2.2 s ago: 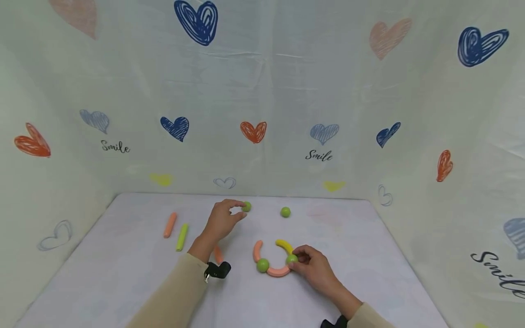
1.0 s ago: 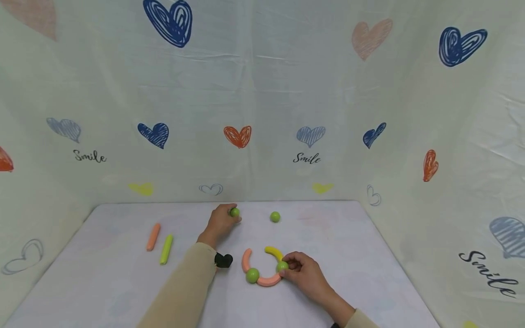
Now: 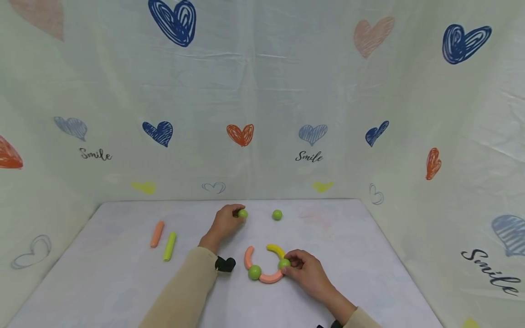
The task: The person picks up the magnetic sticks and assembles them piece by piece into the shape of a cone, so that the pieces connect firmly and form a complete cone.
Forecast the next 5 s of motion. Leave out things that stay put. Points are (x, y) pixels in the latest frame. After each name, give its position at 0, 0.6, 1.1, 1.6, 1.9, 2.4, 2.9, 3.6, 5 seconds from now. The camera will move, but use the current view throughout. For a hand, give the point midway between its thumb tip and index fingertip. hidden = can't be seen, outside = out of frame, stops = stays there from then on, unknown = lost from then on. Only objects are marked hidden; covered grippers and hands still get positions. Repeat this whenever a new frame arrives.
green magnetic ball: (243, 214) (260, 229) (259, 240) (258, 242) (259, 243) (263, 244) (267, 245) (269, 246) (264, 244)
curved pink magnetic stick: (248, 256) (248, 256) (248, 256) (248, 256) (248, 256) (253, 267) (256, 266) (258, 268) (251, 259)
left hand: (241, 216) (259, 232) (258, 243) (257, 246) (258, 247) (262, 247) (267, 248) (267, 248) (200, 247)
right hand: (280, 268) (280, 267) (280, 267) (280, 267) (280, 263) (277, 254) (281, 252) (288, 248) (285, 266)

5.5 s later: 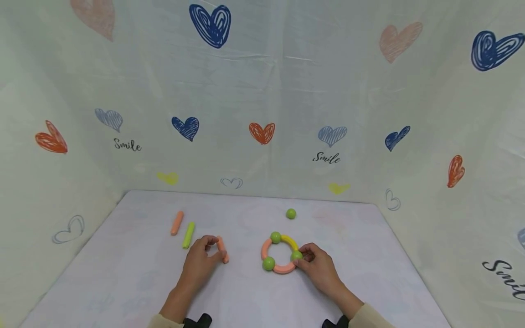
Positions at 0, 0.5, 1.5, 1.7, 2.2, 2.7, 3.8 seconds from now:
green magnetic ball: (276, 237) (269, 240) (264, 246) stops
green magnetic ball: (268, 263) (269, 268) (275, 274) stops
straight pink magnetic stick: (222, 250) (223, 249) (222, 249) (223, 248) (226, 246) (227, 247) (240, 228)
curved yellow magnetic stick: (290, 241) (284, 240) (279, 242) stops
curved pink magnetic stick: (265, 248) (262, 254) (262, 263) stops
left hand: (216, 248) (217, 251) (222, 252) (222, 251) (217, 249) (220, 250) (237, 232)

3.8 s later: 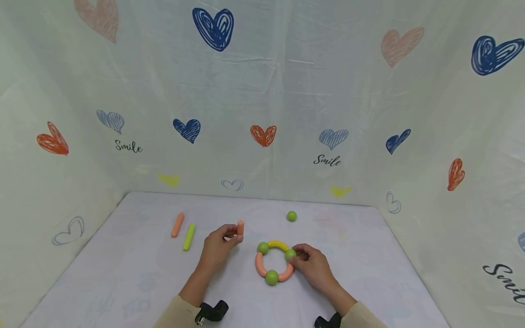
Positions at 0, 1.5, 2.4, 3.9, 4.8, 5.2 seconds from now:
green magnetic ball: (262, 248) (266, 244) (272, 240) stops
green magnetic ball: (272, 277) (265, 272) (259, 264) (257, 259) stops
straight pink magnetic stick: (240, 230) (271, 232) (278, 231) stops
straight lime green magnetic stick: (189, 237) (189, 237) (189, 237) (199, 239) (203, 231) (227, 230)
curved pink magnetic stick: (259, 264) (258, 261) (259, 248) (261, 245) stops
curved pink magnetic stick: (286, 274) (281, 274) (274, 273) stops
left hand: (237, 235) (263, 243) (238, 238) (191, 240) (198, 235) (224, 235)
right hand: (289, 257) (287, 259) (284, 264) stops

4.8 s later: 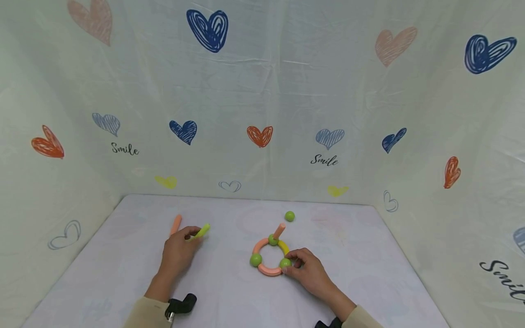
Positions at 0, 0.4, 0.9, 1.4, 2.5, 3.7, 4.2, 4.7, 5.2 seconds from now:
green magnetic ball: (273, 240) (274, 240) (274, 240) (273, 240) (277, 245) (278, 247) (281, 252) stops
green magnetic ball: (285, 264) (285, 264) (285, 264) (284, 263) (279, 273) (274, 274) (265, 275) stops
green magnetic ball: (255, 260) (255, 259) (255, 259) (256, 259) (254, 256) (254, 253) (254, 247) stops
straight pink magnetic stick: (280, 231) (279, 231) (279, 231) (279, 231) (282, 238) (284, 235) (287, 241) (288, 245) (289, 246)
straight lime green magnetic stick: (201, 232) (225, 231) (254, 238) (258, 243) (256, 242) (256, 239) (259, 234) stops
curved yellow magnetic stick: (284, 246) (284, 246) (284, 247) (284, 247) (285, 262) (284, 264) (280, 269) (278, 273) (278, 273)
curved pink magnetic stick: (259, 244) (260, 244) (261, 244) (264, 242) (265, 244) (265, 243) (269, 244) stops
curved pink magnetic stick: (269, 272) (269, 271) (269, 271) (269, 271) (261, 273) (258, 271) (253, 264) stops
left hand: (196, 237) (222, 236) (251, 243) (256, 249) (254, 253) (251, 248) (205, 226) (171, 222) (170, 225)
right hand: (281, 267) (281, 267) (280, 267) (280, 267) (277, 246) (276, 248) (280, 253) (281, 258) (281, 257)

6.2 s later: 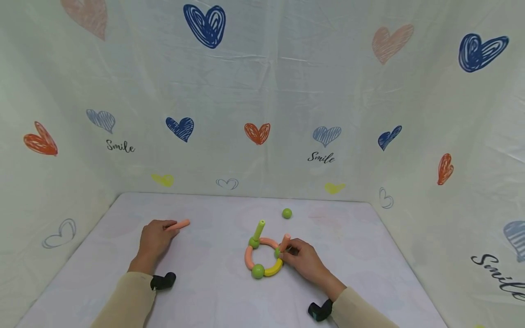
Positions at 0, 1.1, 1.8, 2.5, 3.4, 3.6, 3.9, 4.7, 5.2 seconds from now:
green magnetic ball: (258, 271) (257, 269) (257, 270) (254, 268) (246, 263) stops
straight pink magnetic stick: (285, 242) (283, 242) (283, 242) (282, 244) (276, 248) stops
straight pink magnetic stick: (179, 225) (220, 228) (258, 252) (255, 253) (247, 249) stops
curved yellow magnetic stick: (274, 269) (273, 268) (273, 268) (269, 270) (260, 269) stops
curved pink magnetic stick: (249, 258) (248, 256) (248, 252) (248, 247) hidden hidden hidden (244, 244) (244, 243)
left hand: (170, 228) (216, 233) (256, 257) (254, 265) (243, 258) stops
right hand: (277, 255) (277, 254) (277, 253) (276, 256) (271, 261) (272, 261) (281, 249) (288, 208) (285, 211)

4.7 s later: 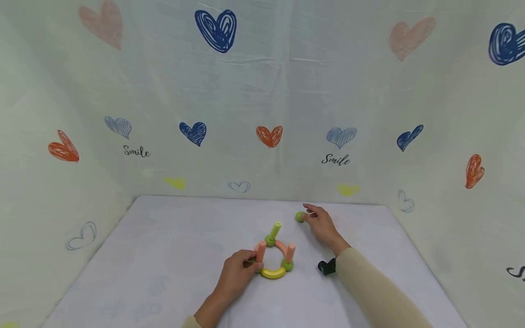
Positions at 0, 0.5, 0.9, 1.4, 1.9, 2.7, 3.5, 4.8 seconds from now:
green magnetic ball: (299, 217) (298, 218) (296, 219) (295, 220) (295, 217) (294, 216) (280, 221) (271, 231)
right hand: (302, 211) (298, 214) (296, 219) (294, 222) (294, 219) (292, 218) (278, 222) (268, 234)

